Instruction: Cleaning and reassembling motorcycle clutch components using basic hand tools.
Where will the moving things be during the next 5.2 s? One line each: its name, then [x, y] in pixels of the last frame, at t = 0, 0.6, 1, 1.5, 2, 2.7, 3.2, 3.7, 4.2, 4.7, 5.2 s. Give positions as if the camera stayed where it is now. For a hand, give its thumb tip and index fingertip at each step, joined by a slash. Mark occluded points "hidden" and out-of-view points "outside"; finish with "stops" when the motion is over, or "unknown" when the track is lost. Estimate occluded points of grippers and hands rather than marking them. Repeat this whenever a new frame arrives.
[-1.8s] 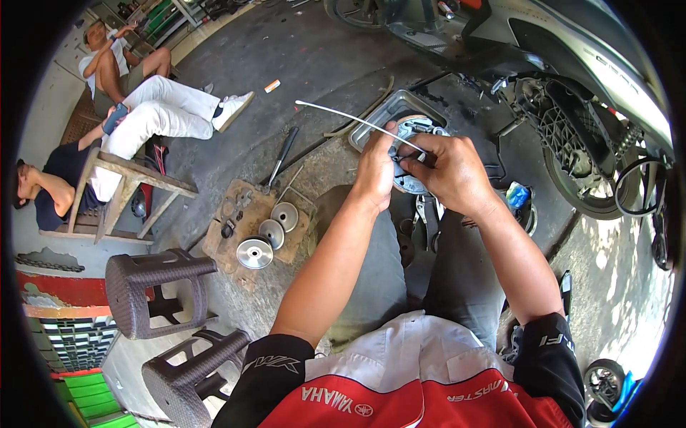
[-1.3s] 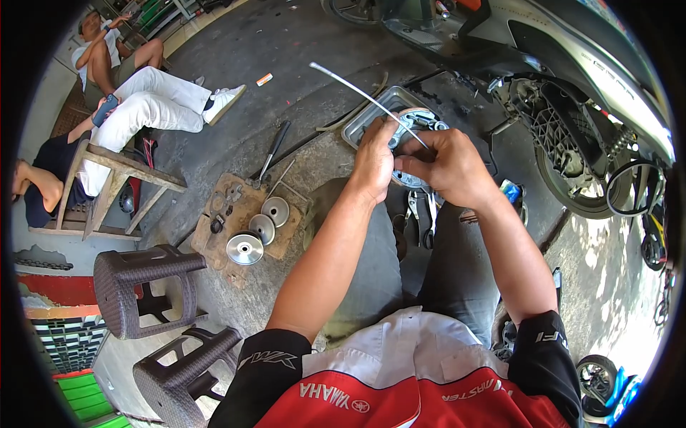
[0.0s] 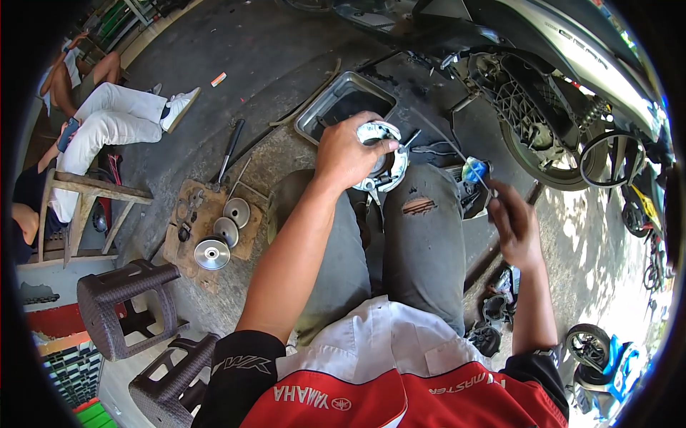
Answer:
round clutch shoe assembly: [377, 157] [379, 163] [378, 161] [378, 161] [382, 163] [386, 162] [374, 165] [345, 165] [339, 161] stops
long thin white strip: [461, 156] [439, 176] [432, 174] [430, 179] [430, 165] [435, 128] [465, 155] [474, 165] [490, 178] [469, 154] [468, 165]
blue and yellow-green packet: [475, 171] [475, 171] [475, 171] [475, 171] [475, 171] [475, 171] [475, 171] [475, 171] [475, 171] [476, 165] [491, 177]
left hand: [396, 146]/[382, 126] [397, 153]/[383, 134] [397, 151]/[383, 134] [396, 150]/[384, 136] [397, 149]/[384, 132] [399, 146]/[385, 127] [389, 138]/[372, 134] [349, 122]/[340, 134] [344, 116]/[336, 133] [346, 117]/[338, 133] [346, 114]/[333, 127]
right hand: [498, 199]/[490, 184] [478, 208]/[471, 193] [468, 213]/[460, 191] [462, 222]/[452, 193] [473, 200]/[463, 177] [497, 140]/[489, 134] [501, 176]/[501, 176] [474, 187]/[474, 188] [489, 202]/[488, 203] [459, 163]/[471, 170] [504, 165]/[509, 169]

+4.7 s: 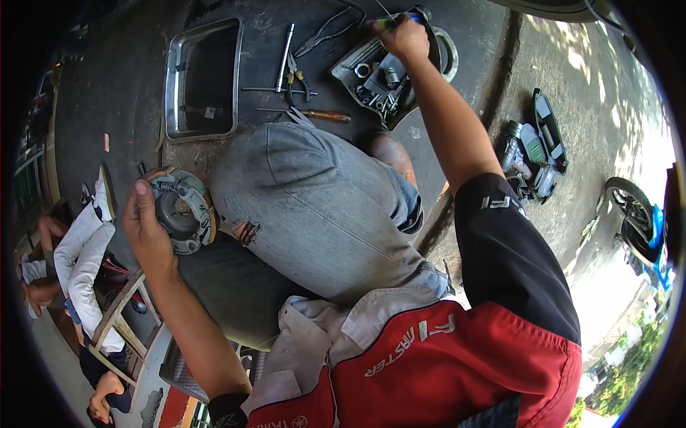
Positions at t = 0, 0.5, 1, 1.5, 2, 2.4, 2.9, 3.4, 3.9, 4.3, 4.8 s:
long thin white strip: [384, 9] [392, 22] [400, 35] [389, 85] [409, 77] [428, 70] [396, 73] [364, 78] [335, 85] [343, 79] outside
blue and yellow-green packet: [401, 19] [435, 24] [435, 27] [435, 27] [429, 35] [432, 26] stops
left hand: [135, 181]/[158, 177] [132, 179]/[152, 173] [125, 185]/[150, 173] [124, 184]/[147, 172] [122, 187]/[140, 177] [122, 186]/[151, 173] [122, 181]/[150, 170] [121, 179]/[153, 169] [115, 190]/[151, 174] [108, 200]/[145, 179] [127, 202]/[146, 182]
right hand: [374, 29]/[401, 26] [445, 3]/[458, 4] [409, 67]/[420, 57] [410, 50]/[416, 53] [434, 44]/[441, 30] [441, 82]/[447, 81] [431, 122]/[421, 107] [431, 108]/[427, 105] [374, 99]/[373, 98] [378, 98]/[379, 93] [339, 62]/[333, 58]

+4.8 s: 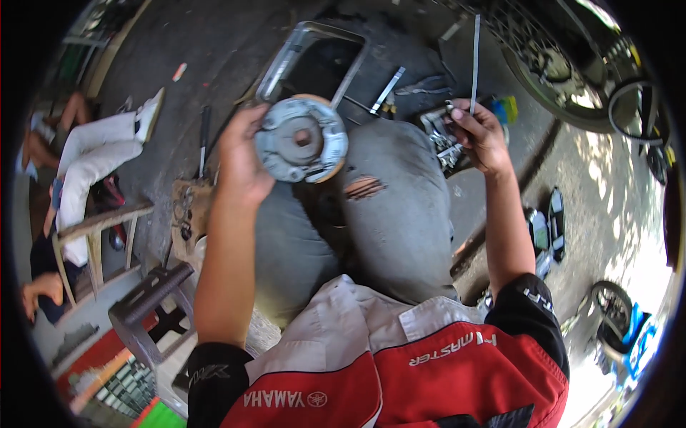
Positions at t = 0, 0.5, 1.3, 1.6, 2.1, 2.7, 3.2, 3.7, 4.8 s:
round clutch shoe assembly: [302, 138] [311, 130] [314, 117] [326, 124] [330, 143] [311, 124] [327, 130] stops
long thin white strip: [476, 62] [244, 89] [253, 57] [275, 66] [279, 3] [337, 65] [417, 135] [397, 137] [397, 123]
left hand: [256, 102]/[281, 101] [272, 94]/[297, 88] [266, 87]/[303, 85] [278, 86]/[310, 87] [247, 77]/[329, 88] [315, 95]/[311, 88] [347, 116]/[329, 91] [346, 116]/[331, 92] [346, 115]/[334, 96]
right hand: [456, 110]/[449, 106] [307, 141]/[307, 119] [300, 129]/[313, 115] [306, 130]/[316, 127] [306, 81]/[345, 77] [376, 129]/[369, 128] [485, 188]/[472, 164] [456, 185]/[438, 161] [447, 170]/[437, 151]

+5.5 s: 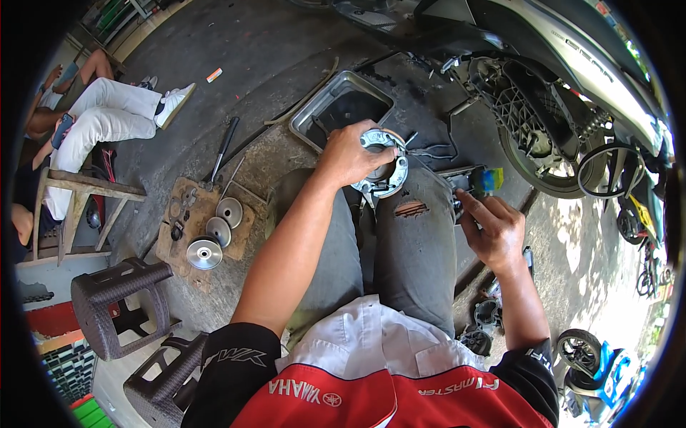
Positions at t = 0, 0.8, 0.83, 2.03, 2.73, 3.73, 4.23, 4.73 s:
round clutch shoe assembly: [378, 163] [382, 164] [383, 164] [385, 166] [356, 147] [401, 124] [441, 101] [447, 138]
long thin white strip: [430, 173] [425, 154] [423, 153] [437, 131] [434, 172] hidden hidden hidden
dark clutch bell with holes: hidden hidden hidden hidden [360, 235] [343, 241] [349, 188] [364, 152]
left hand: [399, 153]/[384, 139] [400, 149]/[383, 135] [400, 149]/[384, 135] [402, 150]/[385, 134] [347, 109]/[355, 117] [337, 225]/[335, 215] [340, 187]/[335, 178] [292, 148]/[353, 118]
right hand: [470, 210]/[461, 191] [472, 175]/[472, 167] [471, 170]/[472, 162] [497, 128]/[483, 115] [453, 173]/[451, 168] [415, 70]/[395, 79] [481, 90]/[441, 76] [439, 192]/[462, 83]

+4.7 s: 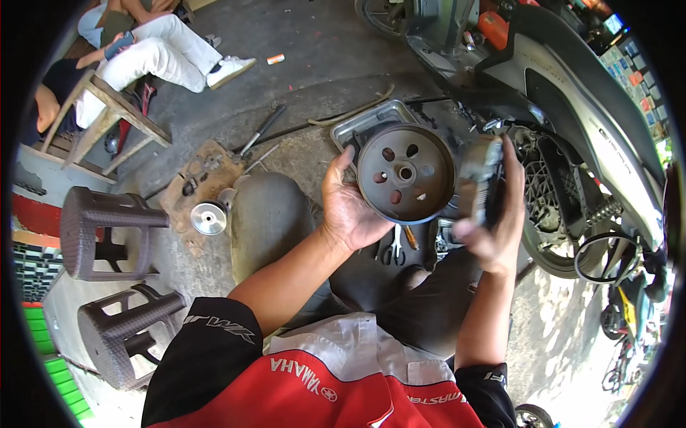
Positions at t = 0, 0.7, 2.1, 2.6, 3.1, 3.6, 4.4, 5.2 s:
round clutch shoe assembly: [479, 182] [384, 171] [431, 211] [422, 217] [334, 152] [266, 163] [369, 221] [362, 217]
dark clutch bell with holes: [405, 173] [400, 176] [313, 110] [227, 170] hidden hidden [224, 172] [224, 172]
triangular metal ring plate: [209, 164] [209, 164] [209, 164] [209, 164] hidden hidden [199, 169] [242, 150]
left hand: [349, 147]/[406, 141] [363, 141]/[419, 137] [330, 140]/[320, 92] [221, 172]/[223, 173] [328, 156]/[352, 123] [259, 159]/[264, 149] [205, 169]/[202, 169] [217, 147]/[218, 148]
right hand: [461, 223]/[503, 142] [408, 227]/[438, 128] [495, 203]/[454, 182] [481, 207]/[454, 202] [369, 126]/[336, 128] [401, 209]/[396, 212] [386, 231]/[387, 229] [379, 223]/[383, 223]

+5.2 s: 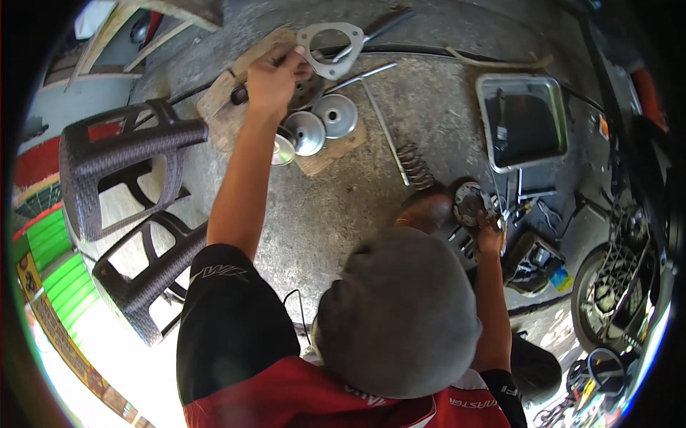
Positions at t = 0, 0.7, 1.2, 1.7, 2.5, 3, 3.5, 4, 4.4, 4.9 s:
triangular metal ring plate: [330, 49] [487, 169] [467, 151] [594, 232] [560, 227] [547, 206] [557, 195] [554, 208] [506, 202] [487, 237]
dirty grey rag: hidden hidden hidden [658, 302] [577, 237] [562, 219] [570, 225] [557, 224] [503, 268] [500, 270]
left hand: [301, 49]/[300, 49] [434, 139]/[429, 138] [415, 121]/[413, 117] [555, 167]/[546, 157] [528, 181]/[524, 176] [522, 175]/[517, 171] [517, 170]/[509, 168] [513, 188]/[508, 185] [473, 187]/[468, 185] [468, 224]/[470, 222]
right hand: [481, 211]/[482, 206] [482, 236]/[479, 236] unknown

